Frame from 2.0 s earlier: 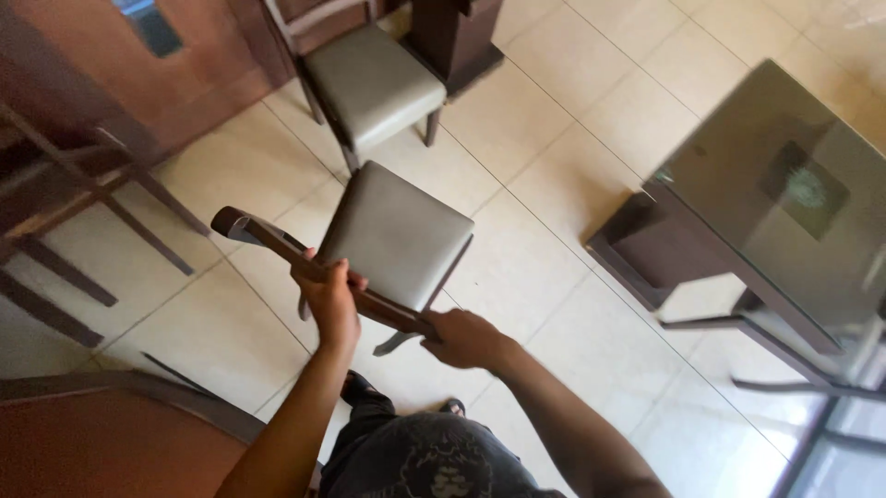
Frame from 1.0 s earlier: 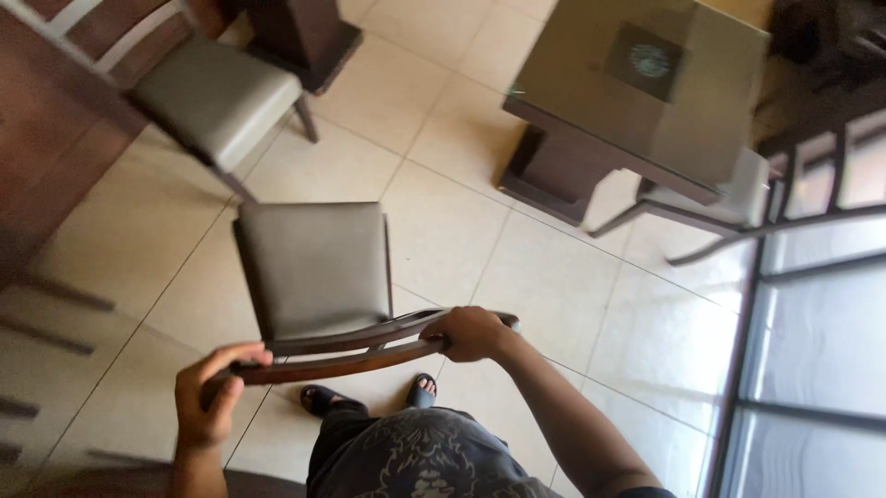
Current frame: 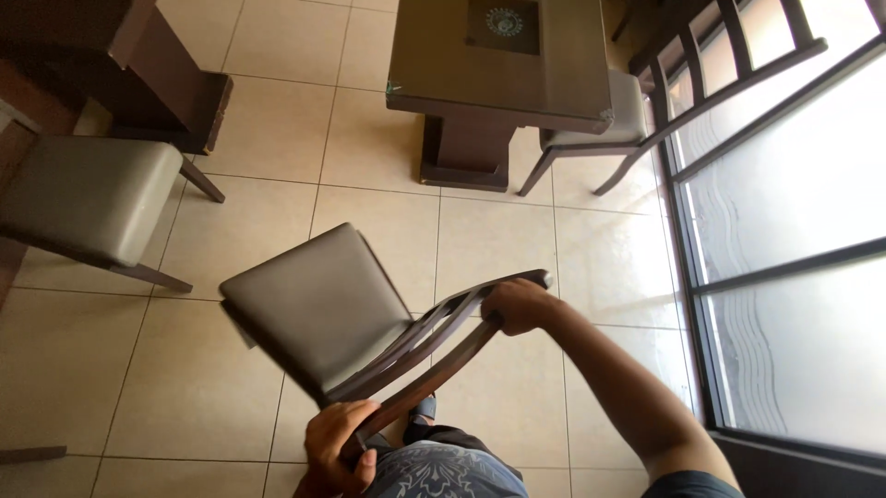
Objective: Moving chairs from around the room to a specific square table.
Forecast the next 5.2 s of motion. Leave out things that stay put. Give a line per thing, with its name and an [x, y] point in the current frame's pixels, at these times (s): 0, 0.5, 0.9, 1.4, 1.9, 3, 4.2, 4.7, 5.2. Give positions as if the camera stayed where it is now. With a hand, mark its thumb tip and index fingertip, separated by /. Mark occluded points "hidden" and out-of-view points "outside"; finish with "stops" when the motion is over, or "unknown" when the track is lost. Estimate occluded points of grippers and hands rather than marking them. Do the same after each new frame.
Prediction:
dark wooden ladder-back chair with grey seat: [325, 315] [401, 267] [433, 247] [439, 252] [453, 257] [466, 232] [437, 204] [441, 200] [441, 191]
left hand: [372, 445]/[371, 400] [423, 377]/[431, 350] [451, 338]/[461, 312] [434, 357]/[447, 330] [434, 354]/[443, 337] [375, 233]/[396, 240] [334, 193]/[359, 203] [317, 170]/[342, 181] [310, 169]/[336, 178]
right hand: [506, 323]/[496, 325] [563, 335]/[550, 333] [575, 349]/[565, 340] [563, 367]/[553, 356] [627, 341]/[625, 326] [562, 387]/[558, 370] [571, 282]/[563, 269] [537, 295]/[525, 282] [532, 282]/[517, 270]

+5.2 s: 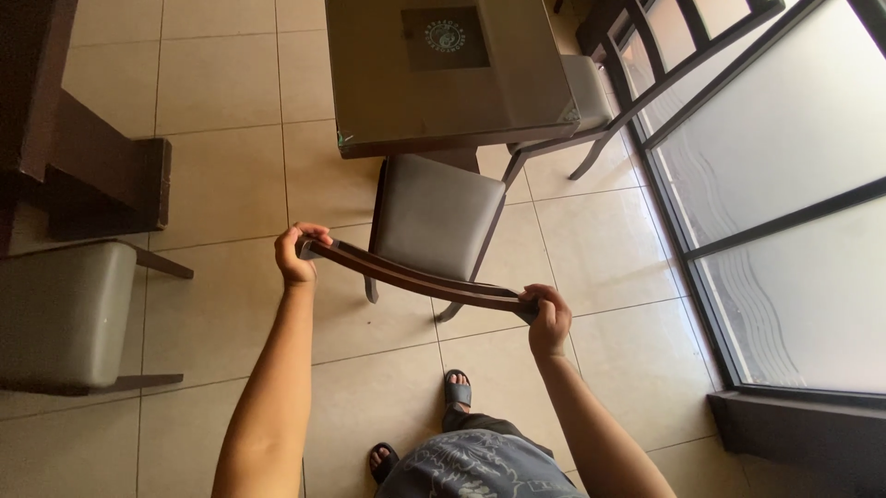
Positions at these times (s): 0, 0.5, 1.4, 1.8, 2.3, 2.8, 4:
dark wooden ladder-back chair with grey seat: [435, 225] [431, 221] [434, 211] [441, 213] [446, 208] [447, 209] [274, 301]
left hand: [292, 229]/[321, 232] [290, 242]/[319, 239] [314, 246]/[340, 242] [359, 266]/[382, 261] [345, 268]/[369, 260] [349, 270]/[373, 262] [139, 313]/[151, 295]
right hand: [545, 302]/[527, 291] [550, 280]/[535, 269] [579, 244]/[568, 231] [608, 226]/[598, 212] [598, 229]/[588, 218] [598, 234]/[588, 223] [330, 234]/[327, 214]

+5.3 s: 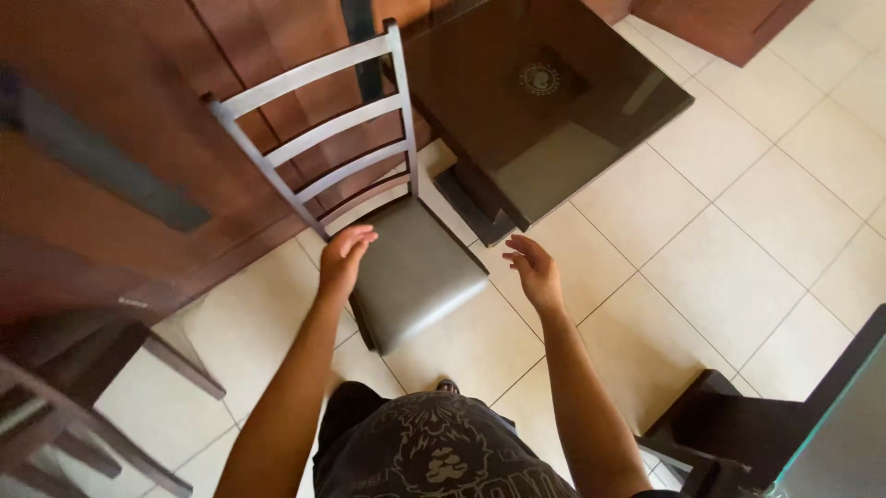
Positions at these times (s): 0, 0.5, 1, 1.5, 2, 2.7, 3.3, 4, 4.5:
dark wooden ladder-back chair with grey seat: [404, 266] [404, 266] [435, 246] [451, 259] [470, 316] [506, 333] [551, 344] [576, 360] [566, 342]
left hand: [364, 240]/[370, 228] [354, 129]/[344, 99] [382, 106]/[373, 88] [407, 147]/[394, 131] [496, 286]/[476, 257] [598, 323]/[622, 317] [691, 343]/[707, 340] [644, 283]/[674, 284] [711, 250]/[752, 228]
right hand: [518, 255]/[513, 237] [527, 260]/[528, 246] [471, 263]/[478, 254] [437, 239]/[444, 230] [471, 308]/[485, 292] [508, 358]/[550, 348] [617, 382]/[638, 379] [675, 452]/[695, 458] [599, 407]/[622, 417]

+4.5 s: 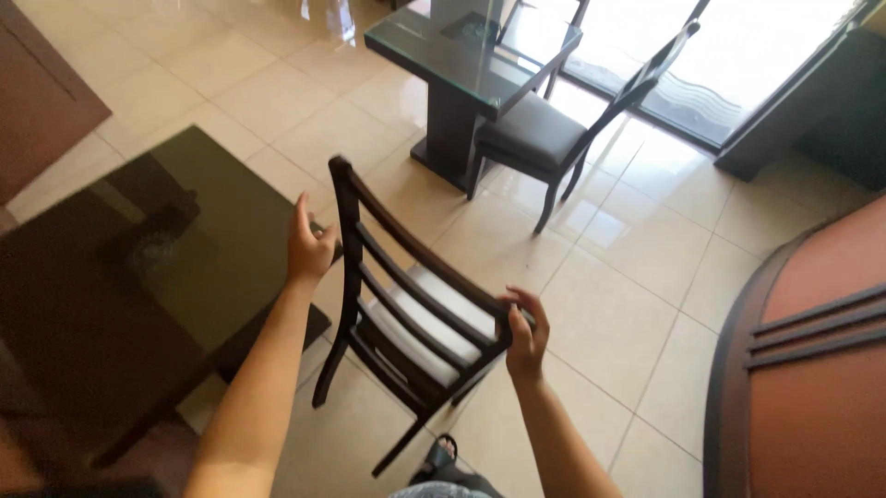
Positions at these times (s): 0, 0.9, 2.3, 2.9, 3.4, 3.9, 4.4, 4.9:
dark wooden ladder-back chair with grey seat: [426, 321] [443, 350] [448, 369] [448, 335] [447, 339] [462, 329] [477, 299] [468, 290]
left hand: [333, 223]/[305, 192] [393, 210]/[408, 207] [379, 249]/[386, 255] [359, 321]/[364, 320] [375, 349]/[385, 348] [378, 285]/[388, 290] [383, 208]/[395, 211] [366, 174]/[379, 180]
right hand: [515, 313]/[510, 291] [585, 366]/[587, 343] [616, 410]/[585, 388] [628, 288]/[590, 279] [645, 315]/[603, 303] [643, 378]/[605, 353] [569, 394]/[550, 370] [514, 359]/[504, 341]

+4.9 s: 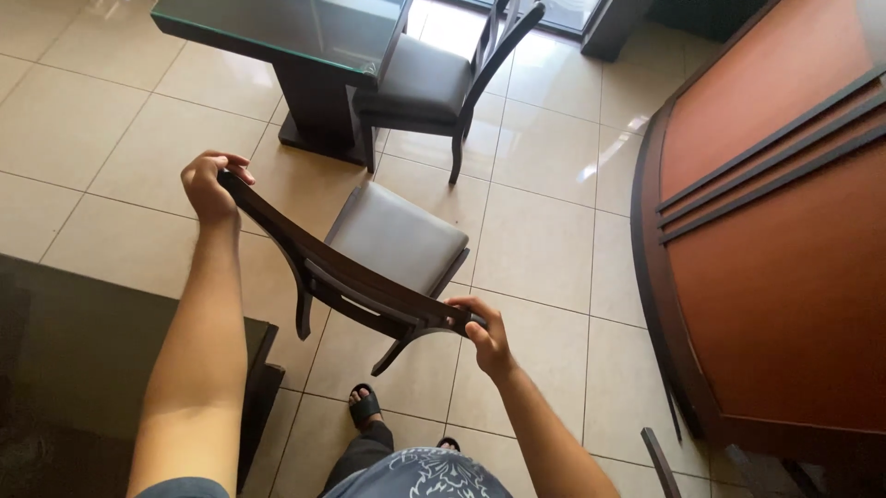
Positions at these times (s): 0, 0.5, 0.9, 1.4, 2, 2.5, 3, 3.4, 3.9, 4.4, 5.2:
dark wooden ladder-back chair with grey seat: [392, 253] [372, 257] [371, 259] [389, 222] [407, 162] [410, 153] [358, 169] [350, 187] [363, 156] [363, 141] [260, 79]
left hand: [218, 162]/[240, 165] [207, 187]/[226, 188] [229, 213]/[250, 214] [228, 264]/[252, 256] [294, 198]/[315, 191] [276, 148]/[296, 146] [237, 127]/[258, 128] [232, 128]/[254, 132] [238, 96]/[264, 105] [220, 86]/[248, 98] [135, 58]/[155, 64]
right hand: [467, 325]/[449, 306] [460, 335]/[442, 313] [493, 346]/[468, 319] [540, 225]/[500, 212] [550, 86]/[508, 93] [553, 77]/[507, 88] [520, 84]/[482, 97] [509, 96]/[474, 114] [520, 75]/[482, 95] [494, 59]/[464, 84] [392, 52]/[381, 71]

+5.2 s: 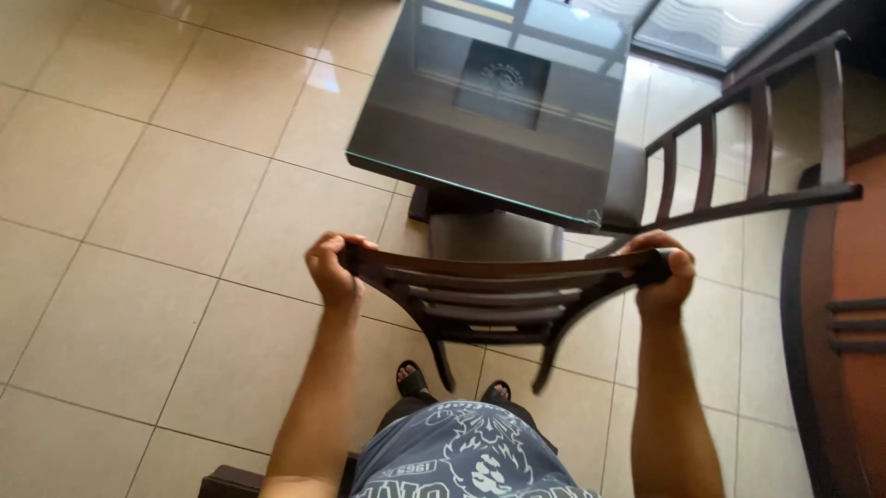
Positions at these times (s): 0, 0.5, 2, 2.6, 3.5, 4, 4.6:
dark wooden ladder-back chair with grey seat: [494, 270] [475, 241] [475, 241] [473, 239] [468, 236] [465, 263] [450, 260]
left hand: [336, 241]/[356, 244] [327, 204]/[346, 208] [362, 248]/[381, 241] [283, 191]/[313, 194] [292, 259]/[321, 251] [300, 331]/[337, 313] [289, 342]/[333, 317]
right hand: [683, 253]/[635, 246] [646, 295]/[602, 279] [676, 268]/[627, 255] [562, 334]/[530, 315] [614, 323]/[574, 290] [531, 343]/[526, 335] [516, 343]/[513, 332]

